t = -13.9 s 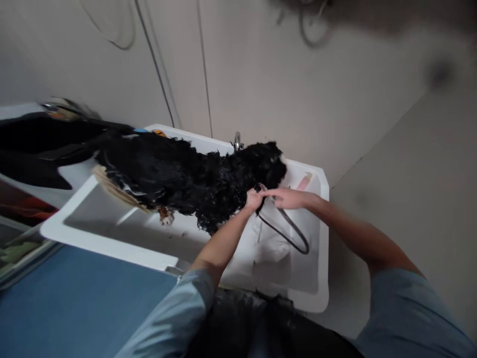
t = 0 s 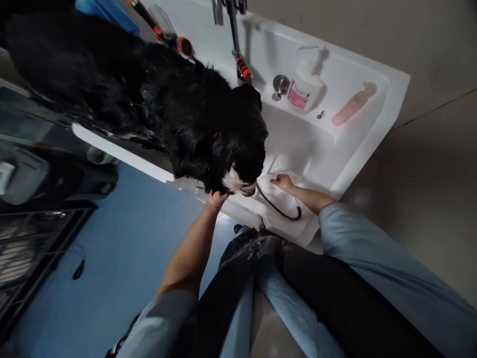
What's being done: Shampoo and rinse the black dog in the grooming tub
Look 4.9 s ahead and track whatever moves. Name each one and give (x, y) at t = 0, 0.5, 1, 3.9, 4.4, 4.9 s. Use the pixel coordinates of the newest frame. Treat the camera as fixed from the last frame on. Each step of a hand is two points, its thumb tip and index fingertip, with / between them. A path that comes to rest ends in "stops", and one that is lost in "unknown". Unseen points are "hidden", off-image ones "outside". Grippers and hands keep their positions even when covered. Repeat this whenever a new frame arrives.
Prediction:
wet black dog: hidden hidden (109, 123) (135, 125) (166, 107) (128, 71)
right hand: (271, 181)/(275, 184) (280, 141)/(282, 155) (226, 140)/(232, 114) (280, 178)/(284, 178) (268, 184)/(271, 185) (267, 143)/(269, 155)

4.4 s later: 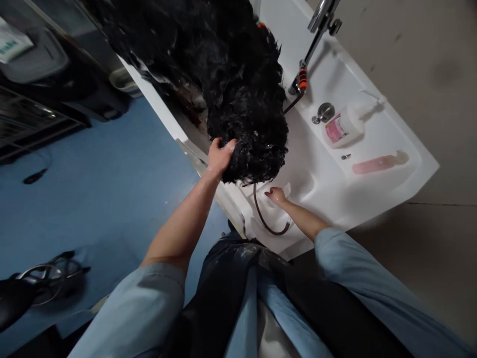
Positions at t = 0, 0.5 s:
wet black dog: (220, 75) (206, 24)
left hand: (235, 139)/(227, 141) (254, 124)/(243, 115)
right hand: (266, 192)/(268, 195) (287, 155)/(283, 167)

